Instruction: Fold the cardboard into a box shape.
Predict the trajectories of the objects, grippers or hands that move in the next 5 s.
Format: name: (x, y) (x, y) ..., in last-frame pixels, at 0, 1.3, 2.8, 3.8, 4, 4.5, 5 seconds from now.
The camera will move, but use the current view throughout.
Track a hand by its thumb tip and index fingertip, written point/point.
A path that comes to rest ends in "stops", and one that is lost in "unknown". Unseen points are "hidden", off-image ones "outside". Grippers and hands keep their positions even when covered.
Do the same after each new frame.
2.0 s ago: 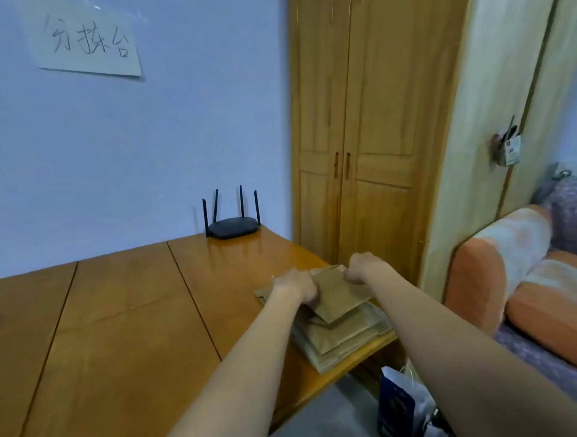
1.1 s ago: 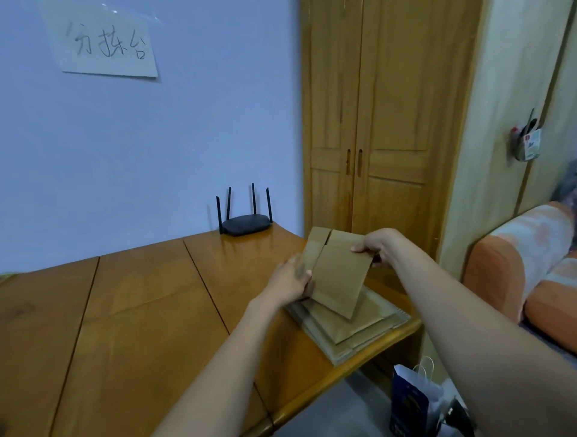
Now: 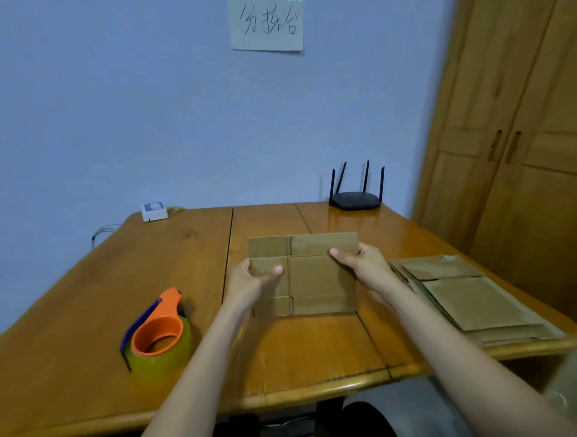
small brown cardboard box: (304, 275) (297, 280) (295, 284) (298, 286) (298, 291) stops
left hand: (284, 268)/(271, 260) (294, 259)/(231, 240) (271, 244)/(284, 247) (279, 259)/(274, 242) (264, 250)/(280, 256) (272, 262)/(279, 256) (264, 253)/(280, 255)
right hand: (329, 251)/(331, 245) (323, 260)/(323, 253) (322, 241)/(309, 243) (318, 258)/(319, 238) (330, 247)/(313, 253) (329, 247)/(312, 252) (321, 253)/(311, 246)

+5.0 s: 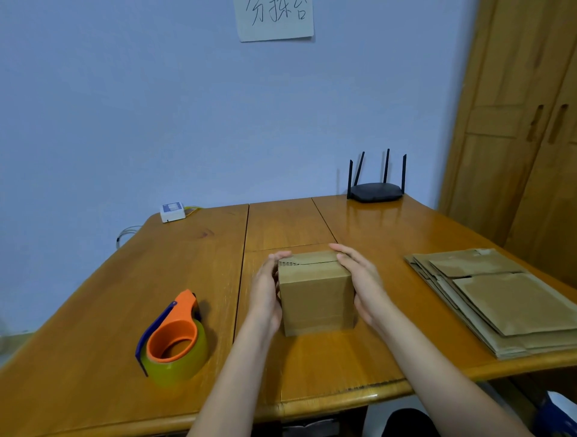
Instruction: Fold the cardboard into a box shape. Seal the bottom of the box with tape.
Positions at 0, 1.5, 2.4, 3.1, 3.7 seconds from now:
left hand: (277, 253)/(294, 254) (286, 260)/(292, 256) (204, 249)/(190, 242) (160, 337)/(157, 330) (163, 333)/(179, 324)
right hand: (338, 251)/(327, 244) (342, 255)/(331, 251) (220, 245)/(239, 232) (197, 306)/(211, 294) (196, 293)/(213, 272)

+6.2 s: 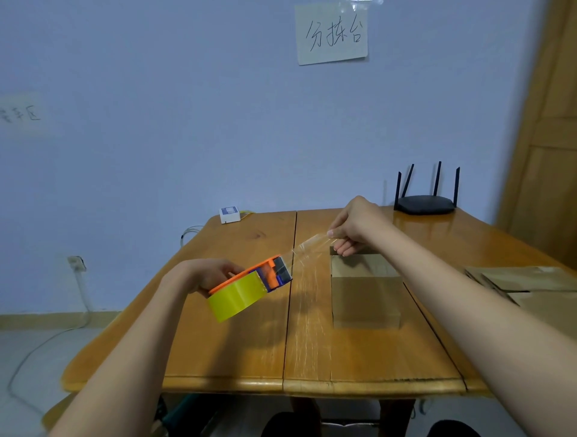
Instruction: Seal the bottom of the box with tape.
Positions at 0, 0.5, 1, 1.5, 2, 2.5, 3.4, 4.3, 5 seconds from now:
orange tape dispenser with tape roll: (245, 288) (242, 279) (272, 241) (313, 223) (337, 220) (331, 223) (321, 210) (355, 202) (355, 204)
left hand: (240, 289)/(249, 285) (230, 268)/(244, 261) (247, 234)/(260, 220) (300, 218)/(308, 201) (323, 210)/(335, 197) (319, 219)/(329, 198) (303, 191)/(320, 189) (348, 180)/(358, 176) (347, 183)/(358, 179)
right hand: (330, 236)/(331, 235) (332, 241)/(330, 239) (362, 225)/(367, 215) (404, 226)/(402, 227) (427, 235)/(421, 235) (425, 240)/(421, 242) (439, 256)/(442, 258) (415, 295)/(428, 292) (404, 295)/(414, 293)

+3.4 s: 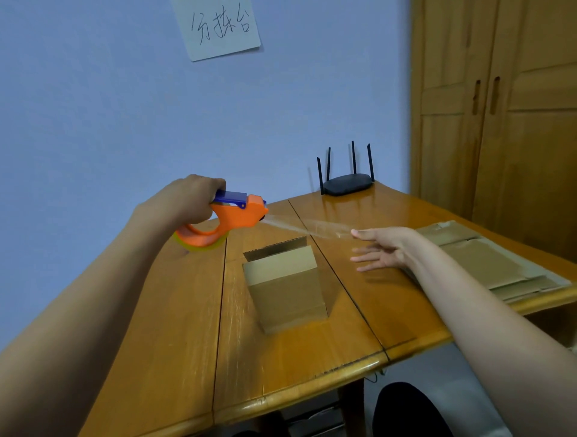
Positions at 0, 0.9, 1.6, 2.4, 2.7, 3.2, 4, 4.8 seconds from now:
small brown cardboard box: (285, 286) (285, 286) (285, 286) (285, 286) (285, 286) (275, 285) (273, 286) (268, 285)
orange tape dispenser with tape roll: (219, 219) (250, 204) (251, 206) (256, 205) (265, 204) (269, 203) (273, 203) (277, 206)
left hand: (198, 201)/(220, 195) (244, 181)/(256, 174) (245, 183)/(257, 178) (248, 182)/(261, 177) (258, 183)/(271, 175) (261, 182)/(274, 173) (264, 184)/(277, 173) (268, 187)/(279, 176)
right hand: (348, 238)/(352, 238) (338, 279)/(351, 272) (329, 282)/(339, 276) (345, 282)/(343, 273) (292, 270)/(320, 244) (285, 280)/(308, 250) (283, 303)/(311, 275) (268, 279)/(272, 263)

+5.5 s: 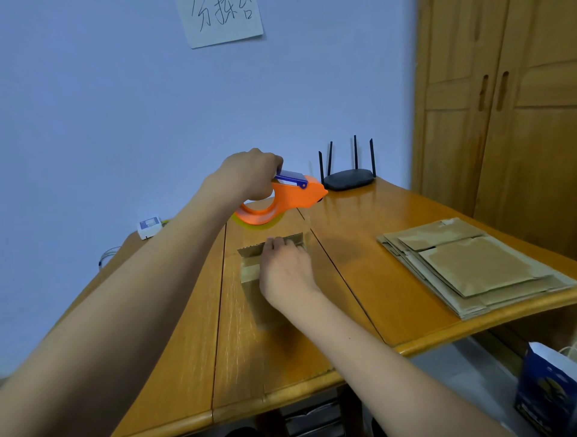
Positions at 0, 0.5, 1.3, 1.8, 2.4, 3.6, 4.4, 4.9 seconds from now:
orange tape dispenser with tape roll: (275, 200) (268, 200) (304, 196) (242, 213) (222, 250) (224, 265) stops
left hand: (262, 179)/(277, 169) (253, 181)/(267, 169) (288, 178)/(298, 168) (221, 199)/(238, 188) (203, 238)/(219, 225) (212, 253)/(223, 236) stops
right hand: (271, 266)/(273, 237) (254, 280)/(276, 262) (254, 282)/(275, 263) (261, 289)/(281, 265) (263, 288)/(285, 268) (254, 283)/(275, 251) (250, 282)/(268, 247) (246, 287)/(266, 249)

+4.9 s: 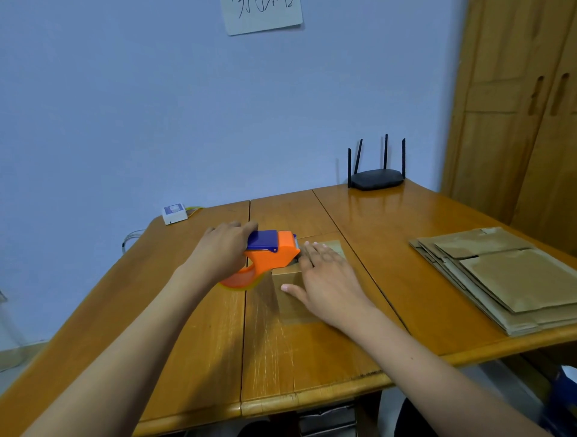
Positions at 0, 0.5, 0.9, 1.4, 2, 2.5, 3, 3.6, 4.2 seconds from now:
orange tape dispenser with tape roll: (256, 258) (251, 253) (224, 260) (232, 279) (228, 280) (211, 295) (231, 294) (232, 282) (212, 310)
left hand: (245, 247)/(257, 230) (245, 249)/(252, 226) (214, 253)/(222, 237) (227, 276)/(230, 263) (223, 279)/(224, 269) (212, 296)/(213, 277) (231, 282)/(238, 264) (228, 264)/(244, 257) (203, 303)/(203, 298)
right hand: (280, 281)/(301, 243) (282, 282)/(298, 241) (284, 282)/(298, 241) (266, 277)/(283, 249) (268, 285)/(274, 244) (268, 286)/(273, 245) stops

